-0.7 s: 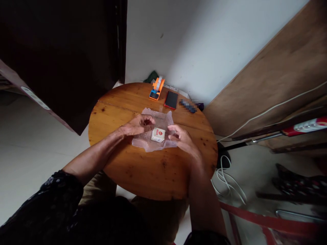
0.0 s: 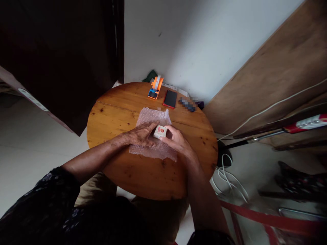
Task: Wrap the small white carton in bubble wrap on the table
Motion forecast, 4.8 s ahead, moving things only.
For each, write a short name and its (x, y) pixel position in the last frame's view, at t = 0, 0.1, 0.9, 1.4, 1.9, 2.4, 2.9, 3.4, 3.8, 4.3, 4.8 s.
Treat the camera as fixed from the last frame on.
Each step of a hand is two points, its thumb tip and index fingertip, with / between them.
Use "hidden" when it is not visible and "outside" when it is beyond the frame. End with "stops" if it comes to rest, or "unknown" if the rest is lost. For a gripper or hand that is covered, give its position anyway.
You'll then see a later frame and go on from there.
small white carton with red print: (160, 132) (162, 130) (190, 129) stops
left hand: (154, 146)/(161, 122) (154, 145)/(161, 121) (153, 146)/(158, 127) (153, 145)/(158, 128) (152, 143)/(156, 127) (150, 134)/(151, 123) (151, 135)/(151, 123) (152, 133)/(151, 120) (153, 137)/(153, 124) (154, 150)/(163, 135) (156, 147)/(164, 131)
right hand: (161, 138)/(160, 130) (162, 136)/(162, 128) (187, 131)/(193, 124) (157, 136)/(151, 136) (168, 130)/(170, 128) (166, 127)/(169, 121) (166, 125)/(162, 119) (165, 123)/(168, 117) (166, 124)/(168, 118) stops

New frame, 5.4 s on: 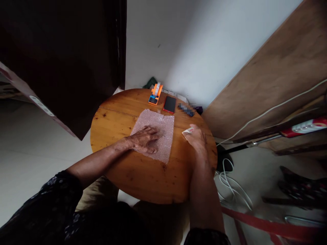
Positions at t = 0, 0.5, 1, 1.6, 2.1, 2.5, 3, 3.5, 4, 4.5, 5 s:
small white carton with red print: (188, 133) (165, 132) (164, 132) (159, 130) (159, 130) (158, 131) (159, 129) (159, 127) (157, 130) stops
left hand: (154, 152)/(162, 136) (155, 140)/(158, 136) (147, 134)/(147, 129) (150, 137)/(152, 124) (149, 135)/(151, 125) (149, 136)/(151, 127) (148, 134)/(151, 123) (149, 134)/(153, 122) (148, 135)/(151, 124) (148, 135)/(152, 123) (145, 131)/(150, 123)
right hand: (185, 132)/(189, 124) (161, 135)/(160, 124) (162, 138)/(161, 124) (159, 134)/(159, 123) (159, 133)/(159, 126) (163, 128)/(162, 131) (159, 132)/(160, 125) (159, 131)/(161, 123) (155, 134)/(156, 126) stops

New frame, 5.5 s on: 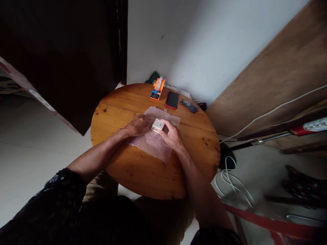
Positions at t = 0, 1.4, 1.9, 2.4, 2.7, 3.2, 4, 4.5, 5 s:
pinkish bubble wrap sheet: (156, 135) (156, 135) (156, 135) (156, 135) (156, 135) (156, 135) (158, 129) (160, 126) (161, 125)
left hand: (147, 127)/(152, 120) (150, 132)/(154, 125) (149, 130)/(152, 127) (149, 131)/(154, 126) (154, 132)/(161, 124) (154, 132)/(159, 127) (155, 125)/(157, 119) (155, 126)/(156, 118) (156, 127)/(157, 120)
right hand: (159, 131)/(158, 120) (163, 133)/(159, 124) (161, 134)/(159, 123) (160, 135)/(158, 125) (160, 136)/(159, 122) (165, 140)/(165, 142) (160, 147)/(156, 148) (166, 126)/(167, 131) (165, 128)/(167, 129)

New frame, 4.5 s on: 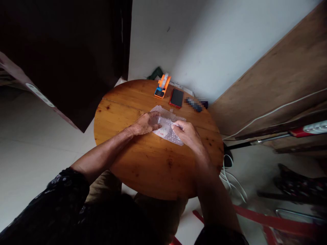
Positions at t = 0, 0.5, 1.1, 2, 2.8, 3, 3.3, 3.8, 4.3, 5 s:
pinkish bubble wrap sheet: (166, 126) (166, 125) (167, 126) (163, 123) (162, 123) (165, 123) (169, 123) (170, 124) (171, 124) (172, 128)
left hand: (161, 126)/(161, 117) (162, 126)/(162, 120) (163, 126)/(163, 122) (150, 124)/(155, 118) (148, 124)/(145, 124) (155, 122)/(152, 121) (163, 126)/(162, 125) (161, 133)/(167, 131) (166, 134)/(169, 135) (163, 134)/(168, 135)
right hand: (172, 126)/(173, 132) (171, 128)/(172, 130) (172, 131)/(172, 131) (161, 135)/(162, 129) (161, 134)/(159, 126) (161, 134)/(159, 127) (161, 134)/(161, 131) (161, 134)/(164, 124) (163, 134)/(165, 122) (181, 138)/(184, 135)

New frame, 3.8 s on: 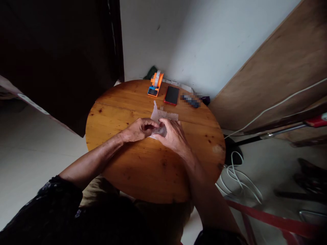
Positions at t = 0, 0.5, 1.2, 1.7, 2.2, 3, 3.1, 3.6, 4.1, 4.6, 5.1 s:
left hand: (153, 132)/(160, 130) (158, 133)/(162, 133) (156, 133)/(162, 134) (155, 133)/(161, 134) (155, 133)/(162, 130) (157, 130)/(155, 130) (158, 129)/(155, 130) (156, 132)/(158, 125) (157, 133)/(162, 122) (156, 133)/(162, 129) (157, 133)/(163, 130)
right hand: (154, 133)/(157, 123) (156, 133)/(157, 121) (175, 136)/(179, 133) (170, 133)/(177, 123) (163, 122)/(165, 114) (159, 133)/(158, 116) (159, 134)/(159, 115) (171, 124)/(172, 114) (163, 124)/(161, 113) (170, 121)/(172, 115) (160, 115)/(162, 115)

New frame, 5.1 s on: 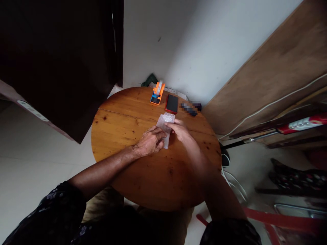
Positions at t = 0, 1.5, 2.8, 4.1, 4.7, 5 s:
pinkish bubble wrap sheet: (165, 128) (164, 142) (162, 137) (160, 141) stops
left hand: (162, 141)/(168, 138) (158, 145)/(162, 140) (165, 141)/(166, 134) (168, 138)/(162, 136) (160, 139)/(162, 134) (161, 137)/(161, 134)
right hand: (164, 123)/(165, 123) (164, 144)/(164, 142) (162, 142)/(161, 133) (167, 134)/(161, 135) stops

